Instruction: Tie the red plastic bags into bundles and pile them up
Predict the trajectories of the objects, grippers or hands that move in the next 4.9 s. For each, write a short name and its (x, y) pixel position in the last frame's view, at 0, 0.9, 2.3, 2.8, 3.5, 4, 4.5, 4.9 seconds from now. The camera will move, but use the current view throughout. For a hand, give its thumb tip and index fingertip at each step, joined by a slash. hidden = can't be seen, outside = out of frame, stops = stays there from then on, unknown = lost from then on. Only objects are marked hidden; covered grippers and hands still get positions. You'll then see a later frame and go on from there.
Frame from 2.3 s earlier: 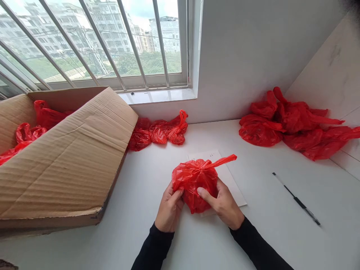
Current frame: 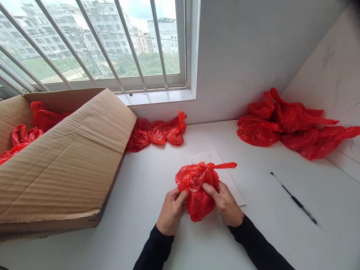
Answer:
red plastic bag with long thin tail: (197, 189) (197, 188) (195, 189) (188, 185) (190, 179) (191, 182) (189, 182) (189, 185)
left hand: (192, 188)/(196, 191) (193, 192)/(197, 187) (190, 190)/(190, 201) (180, 183)/(185, 183) (190, 188)/(193, 188) (190, 188)/(194, 188) (189, 187)/(192, 185) (191, 191)/(193, 189)
right hand: (205, 182)/(199, 186) (203, 183)/(200, 182) (202, 184)/(199, 178) (195, 199)/(194, 177) (201, 187)/(199, 177) (202, 187)/(200, 180) (201, 189)/(201, 188) (202, 186)/(201, 187)

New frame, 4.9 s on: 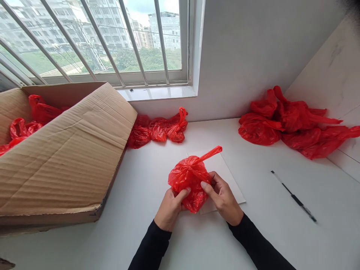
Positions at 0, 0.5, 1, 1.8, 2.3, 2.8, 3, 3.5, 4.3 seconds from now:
red plastic bag with long thin tail: (190, 181) (184, 176) (185, 173) (182, 174) (180, 178) (180, 189) (184, 186) (191, 194) (140, 126)
left hand: (192, 187)/(193, 186) (190, 183)/(190, 178) (197, 190)/(195, 182) (190, 185)/(191, 197) (188, 184)/(190, 186) (169, 194)/(158, 184) (183, 183)/(170, 166) (184, 184)/(183, 174) (151, 128)/(146, 122)
right hand: (203, 183)/(202, 184) (198, 188)/(198, 173) (202, 181)/(201, 173) (201, 182)/(201, 180) (200, 182)/(198, 182) (204, 180)/(200, 179) (203, 183)/(198, 176) (203, 188)/(189, 180) (201, 184)/(190, 183)

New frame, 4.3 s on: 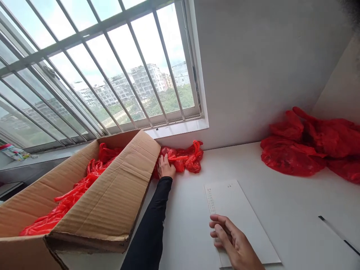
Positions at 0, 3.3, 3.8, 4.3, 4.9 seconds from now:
red plastic bag with long thin tail: (165, 158) (157, 193) stops
red plastic bag with thick knotted tail: (288, 127) (256, 142) (196, 206) (208, 217) (206, 216)
left hand: (174, 159)/(170, 153) (206, 211)/(206, 199) (189, 213)/(198, 204) (196, 213)/(205, 206) (201, 215)/(202, 205)
right hand: (219, 224)/(210, 220) (273, 144)/(263, 131) (221, 217)/(217, 210) (224, 211)/(222, 200) (225, 213)/(225, 195)

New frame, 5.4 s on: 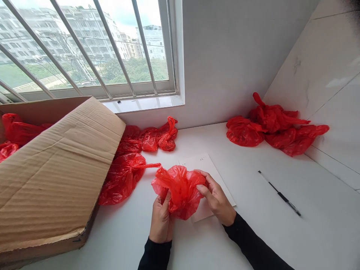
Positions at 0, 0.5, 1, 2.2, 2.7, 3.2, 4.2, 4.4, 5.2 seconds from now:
red plastic bag with thick knotted tail: (180, 192) (186, 194) (189, 201) (192, 203) (193, 204) (186, 201) (196, 192) (194, 193) (196, 191)
left hand: (173, 190)/(174, 180) (180, 194)/(179, 185) (184, 196)/(183, 188) (181, 194)/(188, 193) (187, 196)/(186, 184) (172, 192)/(176, 183) (190, 200)/(188, 185) (185, 196)/(184, 185) (192, 202)/(187, 182)
right hand: (198, 183)/(194, 172) (201, 180)/(197, 174) (196, 188)/(192, 185) (197, 186)/(191, 181) (194, 191)/(190, 185) (193, 191)/(192, 192) (204, 180)/(198, 180) (202, 181)/(195, 175) (203, 181)/(199, 174)

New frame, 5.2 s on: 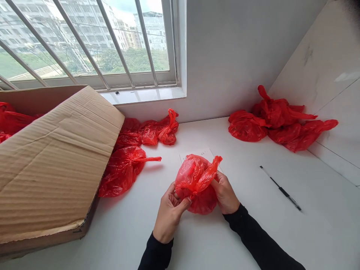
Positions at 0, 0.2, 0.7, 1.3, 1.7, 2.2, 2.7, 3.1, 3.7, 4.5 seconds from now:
red plastic bag with thick knotted tail: (197, 184) (197, 186) (197, 188) (180, 185) (185, 181) (179, 180) (181, 182) (184, 182) (185, 181) (180, 179)
left hand: (193, 196)/(188, 176) (189, 193)/(189, 179) (187, 192)/(191, 184) (172, 184)/(170, 172) (188, 195)/(176, 173) (179, 190)/(166, 173) (184, 192)/(172, 173) (187, 194)/(179, 174) (174, 184)/(173, 170) (168, 186)/(167, 171)
right hand: (204, 174)/(200, 168) (202, 178)/(198, 171) (200, 180)/(198, 176) (196, 182)/(190, 172) (198, 180)/(195, 179) (196, 183)/(191, 172) (196, 182)/(190, 179) (196, 183)/(197, 185) (197, 182)/(198, 181) (192, 189)/(190, 181)

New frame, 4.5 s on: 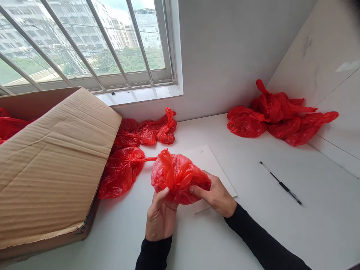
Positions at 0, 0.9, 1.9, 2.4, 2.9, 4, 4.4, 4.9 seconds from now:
left hand: (167, 186)/(166, 171) (183, 190)/(177, 177) (188, 193)/(182, 180) (180, 189)/(173, 175) (178, 188)/(172, 175) (184, 190)/(180, 176) (174, 184)/(177, 171) (164, 184)/(172, 171)
right hand: (190, 188)/(189, 180) (192, 186)/(190, 180) (191, 186)/(191, 183) (193, 182)/(189, 178) (193, 182)/(196, 186) (198, 175)/(196, 179) (192, 183)/(193, 181) (190, 188)/(187, 184)

